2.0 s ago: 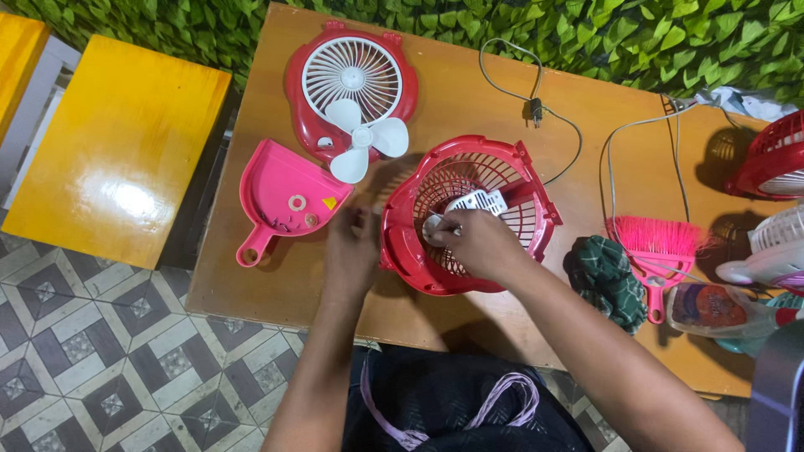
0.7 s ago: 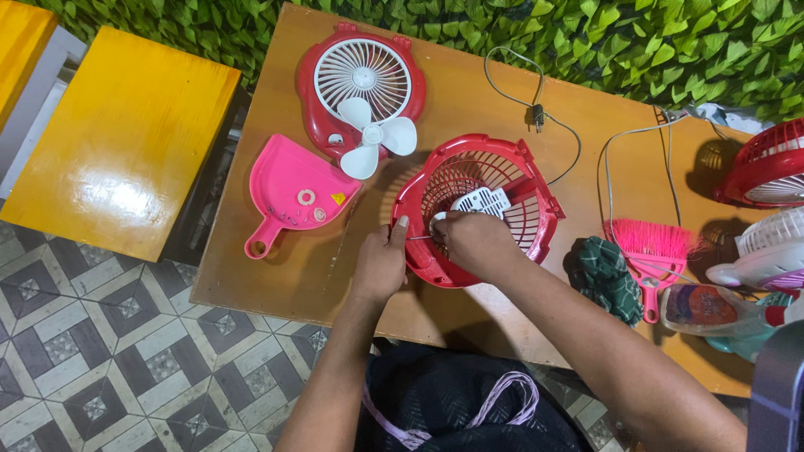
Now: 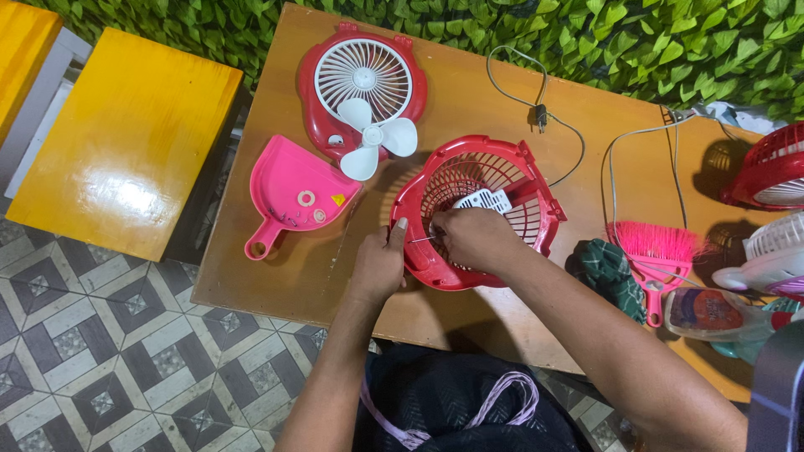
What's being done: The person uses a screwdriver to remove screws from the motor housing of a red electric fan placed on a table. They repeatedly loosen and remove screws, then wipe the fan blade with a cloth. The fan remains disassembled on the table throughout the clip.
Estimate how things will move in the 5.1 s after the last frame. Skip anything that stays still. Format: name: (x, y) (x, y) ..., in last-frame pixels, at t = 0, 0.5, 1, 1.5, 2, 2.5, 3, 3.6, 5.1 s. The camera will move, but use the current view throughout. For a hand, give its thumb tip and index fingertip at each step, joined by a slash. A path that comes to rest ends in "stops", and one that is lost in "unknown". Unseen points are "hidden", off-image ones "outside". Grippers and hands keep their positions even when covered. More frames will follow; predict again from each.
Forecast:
yellow-handled screwdriver: (435, 236) (481, 243) (532, 250) (497, 238) (491, 241) (482, 237) (468, 234) (471, 228) (470, 237)
left hand: (403, 218)/(405, 247) (405, 221)/(406, 250) (418, 243)/(434, 259) (420, 244)/(435, 252) (423, 243)/(437, 255) (420, 242)/(436, 258) (420, 242)/(432, 261) (418, 243)/(425, 264) (415, 242)/(422, 259)
right hand: (449, 238)/(443, 232) (479, 219)/(477, 206) (524, 254)/(527, 244) (495, 244)/(499, 238) (490, 244)/(495, 237) (480, 244)/(487, 231) (467, 243)/(470, 228) (466, 225)/(487, 216) (474, 242)/(480, 229)

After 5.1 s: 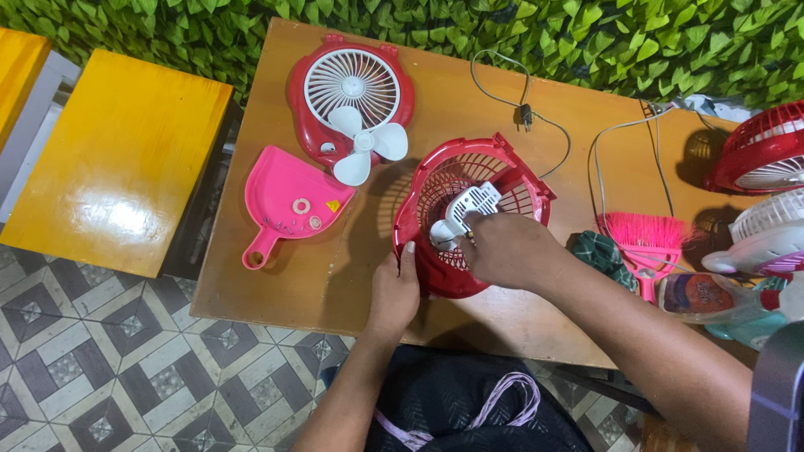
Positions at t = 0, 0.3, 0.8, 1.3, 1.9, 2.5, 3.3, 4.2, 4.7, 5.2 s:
red fan housing with white motor: (471, 216) (470, 213) (468, 212) (468, 212) (470, 210) (466, 220) (465, 215) (465, 215) (462, 215) (499, 179)
yellow-handled screwdriver: (462, 235) (453, 233) (454, 234) (453, 234) (456, 230) (597, 249) (549, 265) stops
white three-blade fan propeller: (363, 142) (363, 142) (363, 142) (363, 142) (363, 142) (363, 142) (363, 142) (367, 143) (364, 142) (381, 202)
left hand: (409, 242)/(417, 259) (411, 243)/(418, 262) (410, 241)/(420, 260) (411, 243)/(424, 260) (411, 240)/(416, 260) (394, 247)/(400, 251) (383, 275)/(380, 266) (361, 181)/(335, 166) (365, 176)/(352, 173) (362, 249)/(351, 229)
right hand: (466, 239)/(472, 227) (462, 231)/(461, 227) (468, 238)/(466, 235) (459, 233)/(461, 233) (461, 219)/(463, 222) (597, 265)/(604, 250) (547, 281)/(560, 268) (546, 282)/(564, 261) (508, 240)/(502, 245) (543, 205)/(538, 216)

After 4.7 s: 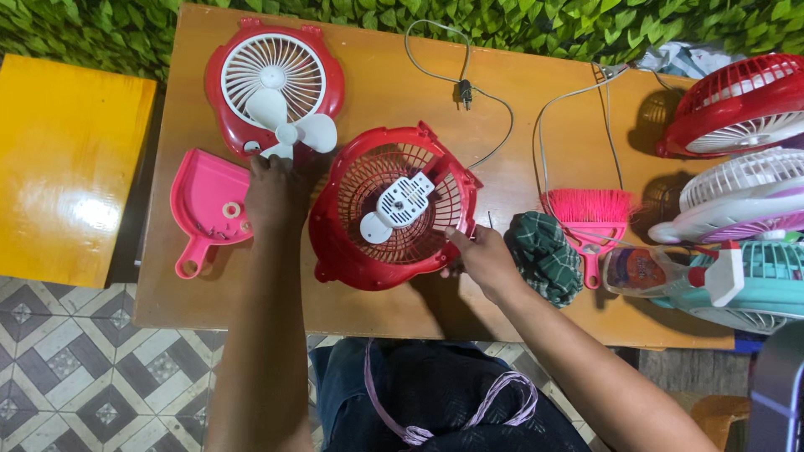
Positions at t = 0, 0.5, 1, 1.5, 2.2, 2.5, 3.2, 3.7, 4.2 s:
red fan housing with white motor: (394, 207) (437, 163) (447, 161) stops
white three-blade fan propeller: (288, 133) (309, 200) (349, 257) (361, 266) (346, 260) (350, 263) (349, 266) stops
green checked cloth: (544, 256) (544, 256) (540, 245) (564, 255) (367, 288) (370, 283) (373, 273) stops
left hand: (297, 169)/(284, 167) (297, 249)/(283, 230) (346, 303)/(335, 280) (343, 271)/(316, 241) (348, 269)/(335, 256) (353, 275)/(345, 265) (348, 280)/(342, 257) stops
right hand: (448, 229)/(445, 234) (489, 187)/(485, 198) (546, 238)/(564, 217) (560, 275)/(581, 254) (381, 302)/(368, 261) (384, 290)/(369, 250) (378, 286)/(391, 251) stops

